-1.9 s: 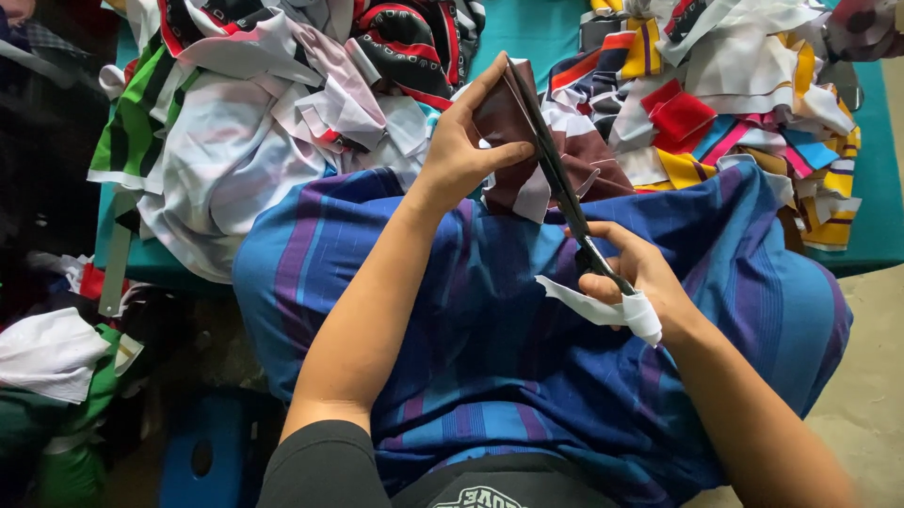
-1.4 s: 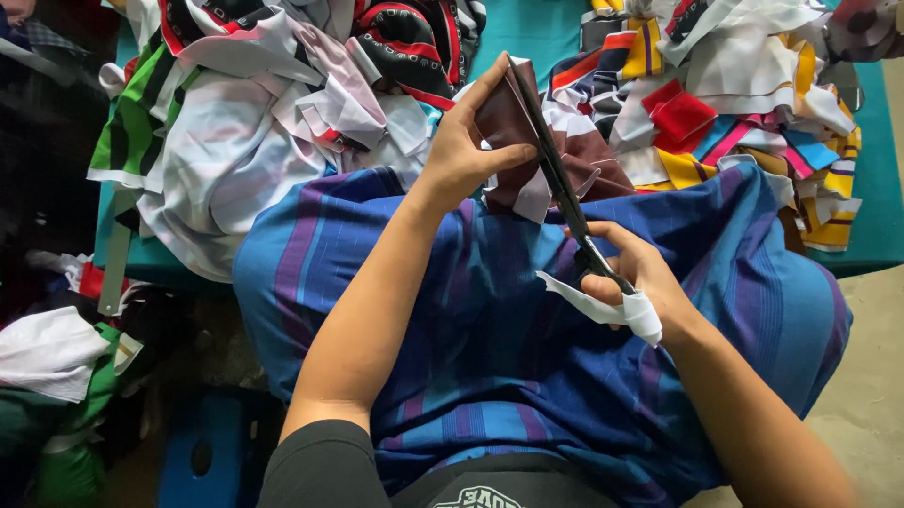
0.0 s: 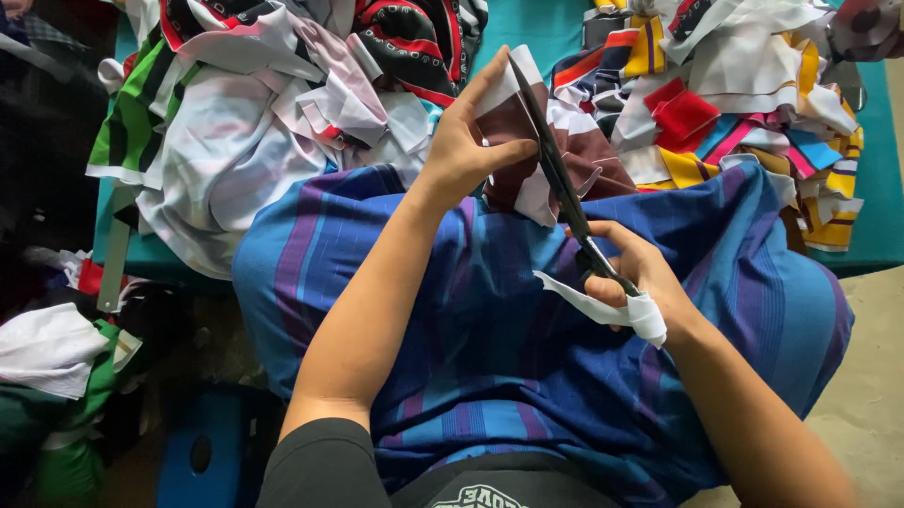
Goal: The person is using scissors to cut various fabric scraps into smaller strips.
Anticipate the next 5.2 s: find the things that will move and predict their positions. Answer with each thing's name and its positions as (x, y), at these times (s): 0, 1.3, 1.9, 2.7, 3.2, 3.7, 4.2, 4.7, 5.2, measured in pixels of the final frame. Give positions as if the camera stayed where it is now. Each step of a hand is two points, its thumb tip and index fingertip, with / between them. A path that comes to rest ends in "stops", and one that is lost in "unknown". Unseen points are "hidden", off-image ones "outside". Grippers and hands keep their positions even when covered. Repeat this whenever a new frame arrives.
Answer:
large black-handled scissors: (569, 202) (567, 199) (553, 201) (551, 195) (550, 193) (550, 194) (549, 196) (559, 188) (559, 189)
maroon and white fabric piece: (518, 121) (520, 123) (506, 127) (532, 133) (533, 133) (533, 132) (532, 133) (540, 146) (543, 151)
left hand: (539, 146)/(508, 53) (546, 159)/(509, 52) (500, 92)/(510, 94) (507, 101)/(530, 100) (509, 102)/(534, 100) (509, 102)/(532, 103) (510, 106)/(530, 106) (521, 116)/(546, 120) (525, 121)/(549, 123)
right hand: (582, 283)/(568, 233) (571, 281)/(565, 235) (561, 289)/(555, 240) (551, 281)/(543, 230) (549, 281)/(543, 231) (544, 279)/(542, 230) (536, 276)/(542, 231) (547, 272)/(550, 221) (546, 271)/(553, 222)

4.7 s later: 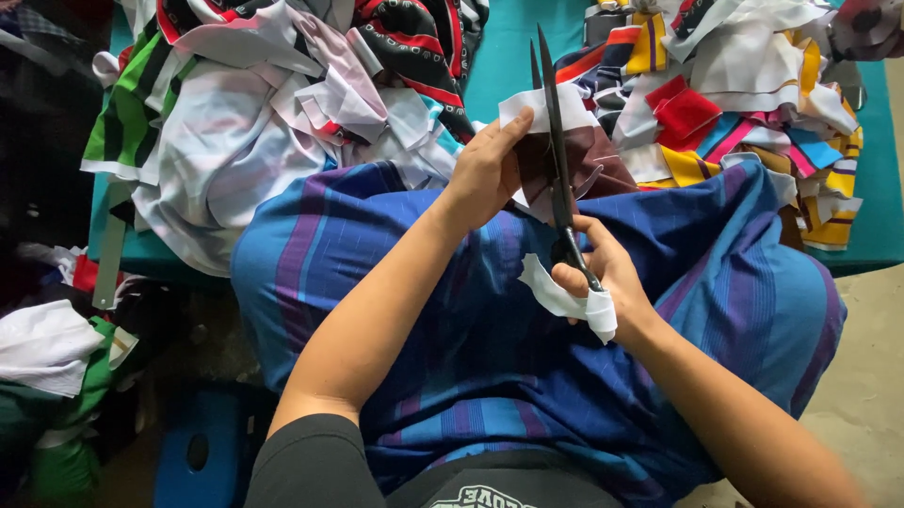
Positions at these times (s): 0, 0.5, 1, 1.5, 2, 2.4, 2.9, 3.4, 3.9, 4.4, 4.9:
large black-handled scissors: (562, 186) (561, 187) (608, 147) (615, 120) stops
maroon and white fabric piece: (542, 144) (545, 148) (529, 151) (531, 157) (532, 166) (502, 147) (613, 187) (579, 206) (573, 217) (499, 138) (515, 145)
left hand: (524, 113)/(548, 118) (528, 118)/(552, 120) (536, 130)/(504, 150) (541, 149)/(523, 168) (533, 130)/(533, 131) (378, 41)/(368, 36) (452, 98)/(462, 46) (585, 182)/(590, 173) (581, 185)/(594, 172) (403, 70)/(408, 39) (370, 81)/(380, 39)
right hand: (549, 271)/(551, 220) (547, 269)/(555, 220) (615, 220)/(625, 152) (651, 159)/(700, 145) (514, 204)/(524, 189) (612, 253)/(607, 260) (701, 163)/(661, 152) (579, 209)/(549, 175) (550, 206)/(540, 205) (586, 213)/(570, 220) (625, 223)/(610, 220)

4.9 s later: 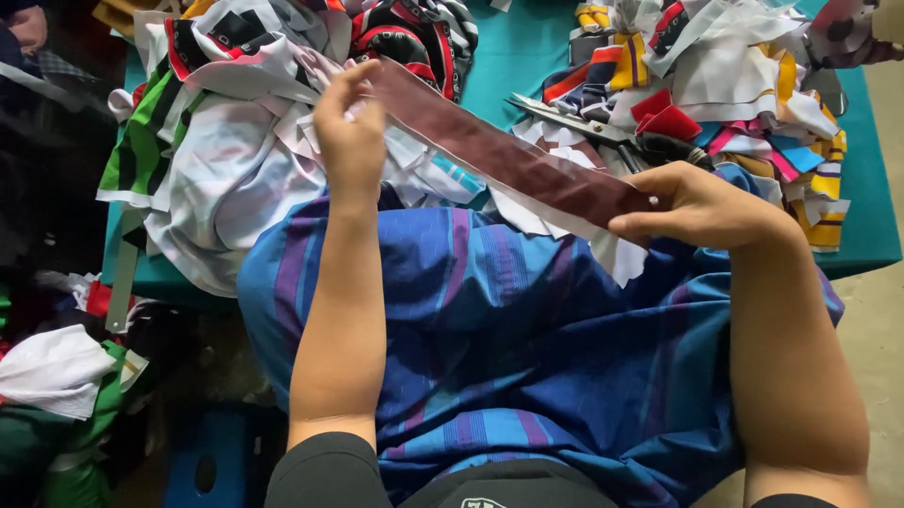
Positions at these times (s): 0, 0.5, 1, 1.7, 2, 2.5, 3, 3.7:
maroon and white fabric piece: (508, 159) (566, 206) (563, 215) (558, 227) stops
left hand: (370, 106)/(379, 67) (558, 215)/(562, 189) (559, 219)/(560, 207) (530, 219)/(520, 217) stops
right hand: (617, 229)/(603, 227) (560, 223)/(570, 225) (560, 238)/(566, 236) (617, 146)/(608, 128) (644, 156)/(622, 160) (720, 131)/(682, 140) (744, 150)/(791, 124) (721, 116)/(658, 176)

